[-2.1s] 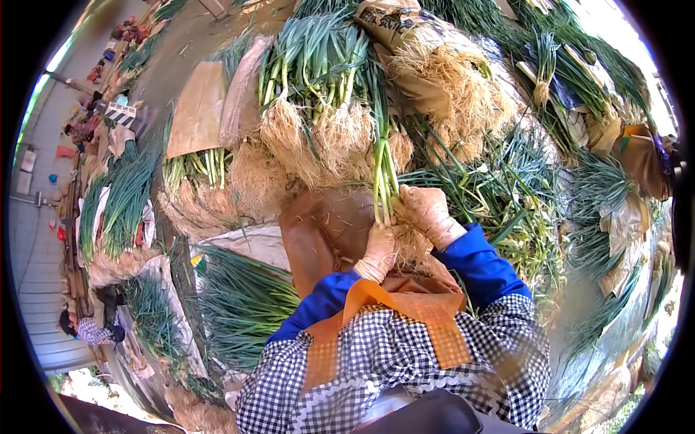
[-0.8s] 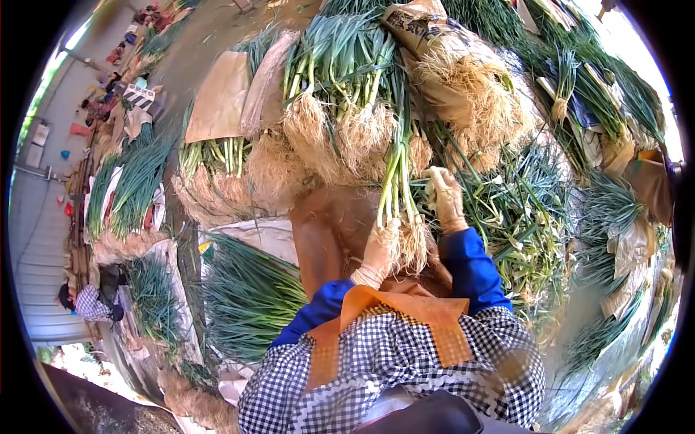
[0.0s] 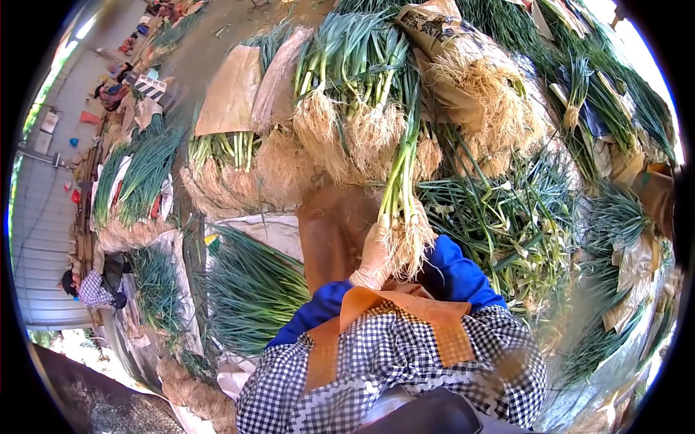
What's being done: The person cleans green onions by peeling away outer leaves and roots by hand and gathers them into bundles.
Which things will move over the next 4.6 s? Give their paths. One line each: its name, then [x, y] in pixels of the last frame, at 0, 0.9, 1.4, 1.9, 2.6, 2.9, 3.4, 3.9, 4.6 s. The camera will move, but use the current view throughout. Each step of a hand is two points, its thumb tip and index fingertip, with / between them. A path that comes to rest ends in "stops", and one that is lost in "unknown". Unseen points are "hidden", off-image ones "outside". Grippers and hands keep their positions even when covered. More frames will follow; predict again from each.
bunch of green onions: [404, 163] [408, 167] [406, 167] [407, 164] [410, 160] [402, 155] [400, 148] [374, 133] [137, 184]
left hand: [383, 213]/[404, 208] [402, 221]/[405, 221] [401, 225]/[409, 223] [397, 221]/[405, 219] [408, 224]/[422, 223] [386, 221]/[402, 220] [383, 221]/[395, 215] [353, 197]/[393, 188] [174, 284]/[176, 258]
right hand: [410, 203]/[398, 199] [400, 191]/[415, 195] [455, 256]/[457, 263] [415, 209]/[410, 215] [440, 187]/[450, 175] [493, 199]/[501, 196] [442, 192]/[436, 201] [434, 153]/[415, 165] [186, 100]/[186, 91]

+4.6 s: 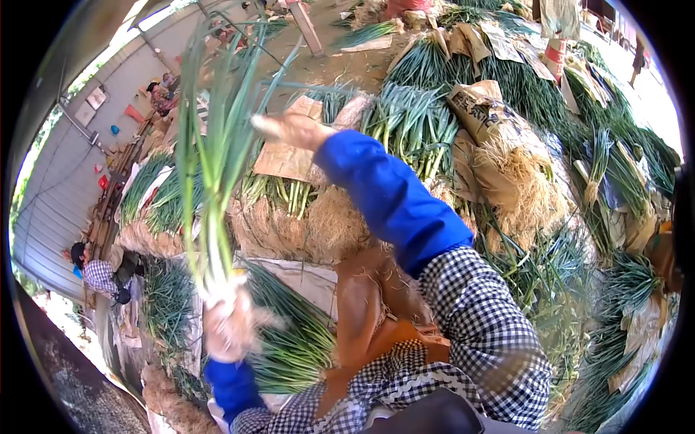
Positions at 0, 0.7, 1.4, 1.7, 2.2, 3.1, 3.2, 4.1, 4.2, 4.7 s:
bunch of green onions: [215, 201] [326, 207] [356, 232] [355, 236] [355, 243] [346, 245] [347, 243] [344, 245] [343, 244] [342, 240]
left hand: [230, 303]/[236, 280] [372, 254]/[381, 235] [417, 291]/[425, 284] [411, 294]/[421, 287] [415, 307]/[419, 303] [391, 289]/[399, 286] [389, 291]/[399, 288] [390, 301]/[396, 292] [394, 299]/[396, 292] [382, 288]/[386, 283]
right hand: [271, 139]/[267, 129] [465, 202]/[466, 187] [443, 279]/[446, 279] [506, 276]/[516, 264] [428, 240]/[417, 247] [513, 303]/[522, 302] [452, 270]/[459, 256] [390, 244]/[398, 246] [387, 252]/[397, 259] [484, 304]/[493, 293]

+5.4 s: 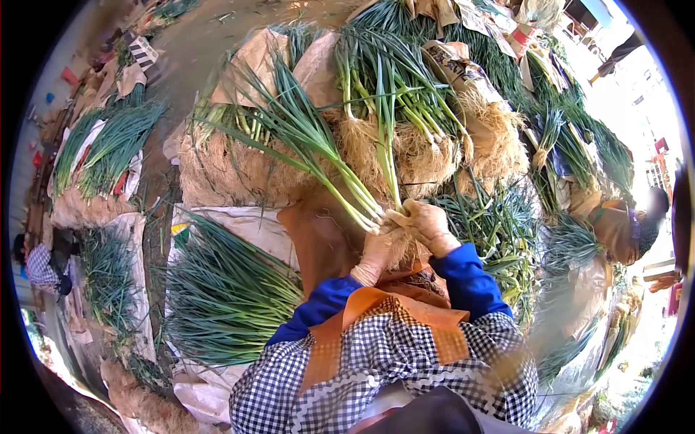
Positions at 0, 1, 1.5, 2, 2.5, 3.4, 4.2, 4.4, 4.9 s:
left hand: [400, 227]/[399, 219] [394, 228]/[400, 216] [410, 234]/[412, 226] [393, 226]/[396, 216] [378, 220]/[391, 213] [376, 220]/[389, 213] [373, 230]/[386, 223] stops
right hand: [396, 219]/[408, 217] [421, 184]/[420, 189] [398, 175]/[415, 180] [447, 212]/[452, 196] [444, 253]/[443, 249] [419, 195]/[416, 198] [409, 182]/[409, 189] [402, 209]/[400, 209] [393, 209]/[392, 201]

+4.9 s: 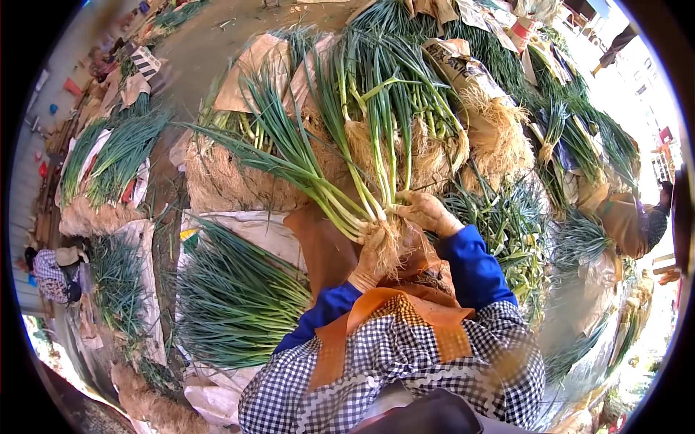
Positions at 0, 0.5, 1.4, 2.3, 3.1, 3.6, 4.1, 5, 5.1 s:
bunch of green onions: [350, 179] [352, 183] [345, 183] [348, 179] [327, 175] [283, 189] [257, 207] [183, 137] [154, 148]
left hand: [379, 231]/[388, 220] [385, 225]/[394, 213] [382, 238]/[384, 225] [378, 228]/[379, 218] [336, 247]/[357, 230] [257, 277]/[285, 248] [191, 286]/[217, 251] unknown
right hand: [398, 209]/[397, 201] [448, 243]/[444, 240] [402, 218]/[399, 225] [446, 247]/[452, 243] [372, 178]/[346, 182] [341, 196]/[340, 194] [369, 197]/[364, 187] [302, 180]/[298, 177] [398, 176]/[394, 174]

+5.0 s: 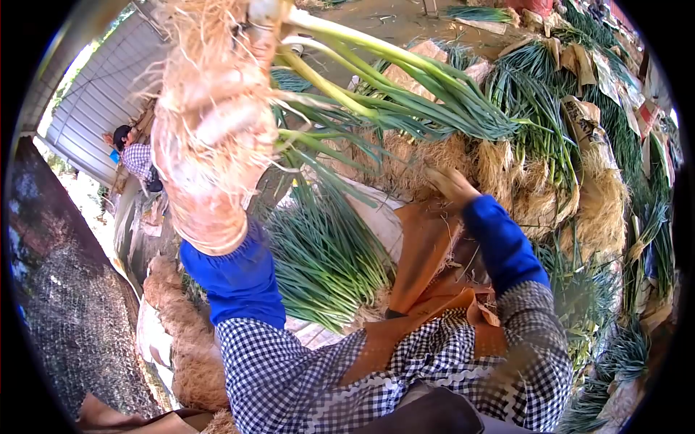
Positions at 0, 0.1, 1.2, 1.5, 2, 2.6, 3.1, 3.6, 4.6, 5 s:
bunch of green onions: [353, 87] [323, 85] [323, 270] [323, 270] hidden hidden hidden hidden hidden hidden
small bunch of green onions: hidden hidden hidden hidden [526, 172] [504, 171] [512, 165] [500, 139] [520, 183] [513, 188]
left hand: [194, 63]/[216, 39] [145, 71]/[174, 32] [361, 313]/[357, 302] [354, 311]/[349, 306] [483, 241]/[490, 245] [486, 232]/[490, 241] [488, 220]/[494, 219] [496, 199]/[503, 204] [505, 242]/[507, 239] [497, 240]/[497, 236]
right hand: [430, 172]/[427, 170] [509, 207]/[506, 205] [592, 319]/[594, 315] [583, 187]/[586, 186] [511, 224]/[509, 226] [522, 252]/[516, 258] [500, 215]/[505, 216] [559, 173]/[564, 185] [547, 246]/[547, 255] [515, 219]/[516, 231]

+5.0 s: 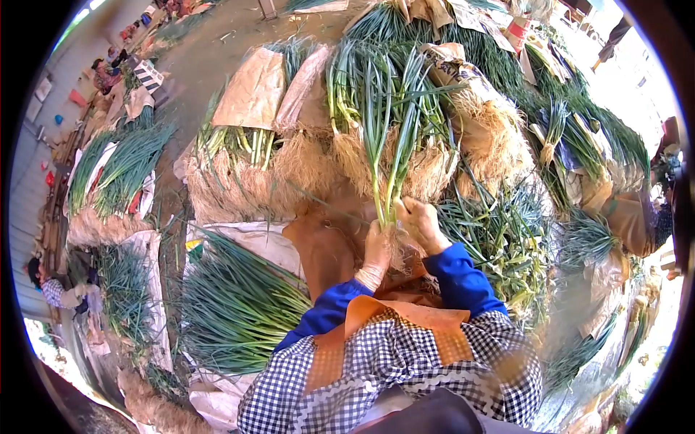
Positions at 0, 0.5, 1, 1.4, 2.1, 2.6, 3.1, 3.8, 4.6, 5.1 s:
small bunch of green onions: [386, 168] [381, 164] [384, 165] [392, 168] [387, 168] [387, 167] [403, 171] [400, 168] [337, 158] [352, 165]
left hand: [391, 225]/[390, 220] [377, 218]/[382, 217] [386, 224]/[390, 220] [390, 219]/[392, 216] [387, 217]/[387, 213] [389, 223]/[391, 219] [409, 228]/[407, 214] [406, 224]/[409, 225] [373, 207]/[374, 198] [405, 216]/[406, 211]
right hand: [399, 198]/[406, 208] [396, 250]/[391, 242] [393, 193]/[393, 176] [456, 252]/[455, 253] [426, 270]/[422, 276] [398, 182]/[391, 178] [449, 248]/[447, 253] [455, 224]/[463, 213] [477, 245]/[480, 248] [439, 167]/[445, 168]

